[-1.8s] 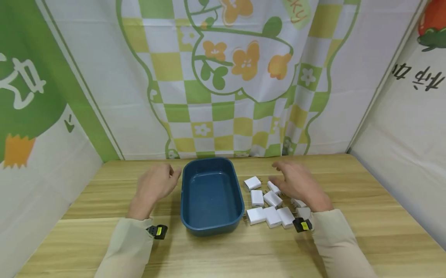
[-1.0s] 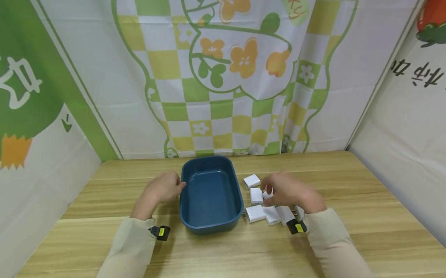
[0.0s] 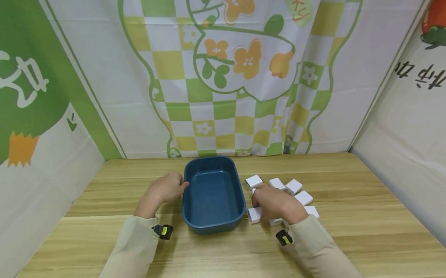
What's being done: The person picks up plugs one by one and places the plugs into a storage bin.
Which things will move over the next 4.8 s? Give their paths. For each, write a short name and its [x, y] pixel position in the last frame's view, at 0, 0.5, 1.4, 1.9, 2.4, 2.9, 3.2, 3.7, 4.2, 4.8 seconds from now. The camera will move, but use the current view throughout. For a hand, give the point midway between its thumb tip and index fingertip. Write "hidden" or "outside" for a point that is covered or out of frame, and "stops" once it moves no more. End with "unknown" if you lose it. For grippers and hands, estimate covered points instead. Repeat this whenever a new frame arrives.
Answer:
white plug: [256, 215] [257, 210] [259, 190] [235, 195] [229, 203] [229, 207] [228, 209] [228, 215] stops
right hand: [256, 215] [256, 211] [252, 190] [229, 196] [221, 203] [223, 208] [225, 211] [225, 215] [228, 216] [219, 218]

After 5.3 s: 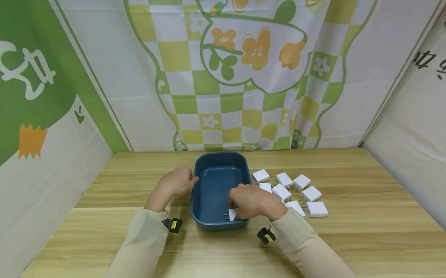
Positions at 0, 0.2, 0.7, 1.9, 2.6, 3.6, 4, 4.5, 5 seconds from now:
white plug: [282, 192] [282, 192] hidden [281, 192] [278, 191] [272, 176] [262, 172] [243, 180] [235, 191]
right hand: [227, 214] [225, 213] [232, 188] [274, 188] [273, 190] [265, 178] [255, 172] [235, 181] [227, 190]

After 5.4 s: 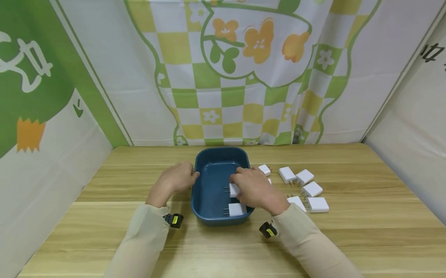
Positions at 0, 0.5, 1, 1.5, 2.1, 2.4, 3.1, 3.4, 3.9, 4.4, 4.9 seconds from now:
right hand: [228, 188] [227, 189] [228, 190] [227, 190] [227, 193] [227, 193] [233, 177] [248, 170] [274, 171] [297, 183] [304, 188]

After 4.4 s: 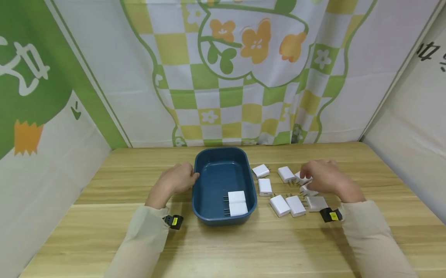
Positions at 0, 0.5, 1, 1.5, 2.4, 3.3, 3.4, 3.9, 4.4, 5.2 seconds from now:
white plug: [310, 190] [309, 189] [309, 189] [309, 189] [297, 176] [262, 169] [256, 169] [234, 171] [233, 176] [232, 180]
right hand: [296, 183] [303, 187] [300, 190] [300, 191] [287, 177] [252, 170] [247, 170] [224, 170] [224, 174] [225, 179]

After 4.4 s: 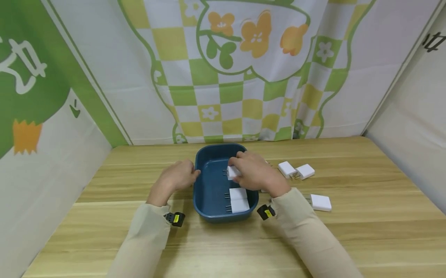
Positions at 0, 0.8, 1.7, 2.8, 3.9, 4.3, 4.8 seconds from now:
white plug: [233, 173] [233, 178] [233, 179] [233, 181] stops
right hand: [224, 171] [226, 177] [226, 180] [228, 181] [231, 166] [250, 159] [265, 163]

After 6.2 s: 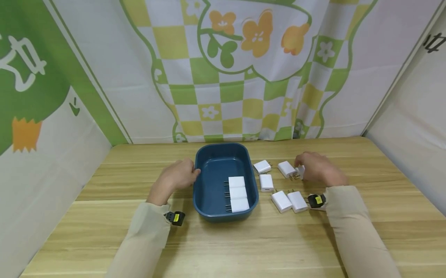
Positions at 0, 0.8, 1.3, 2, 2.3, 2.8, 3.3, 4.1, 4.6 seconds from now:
white plug: [302, 171] [301, 174] [290, 166] [264, 162] [256, 163] [245, 159] [237, 158] [232, 167] [232, 169]
right hand: [293, 171] [291, 175] [280, 167] [255, 162] [247, 164] [236, 160] [229, 158] [225, 166] [225, 168]

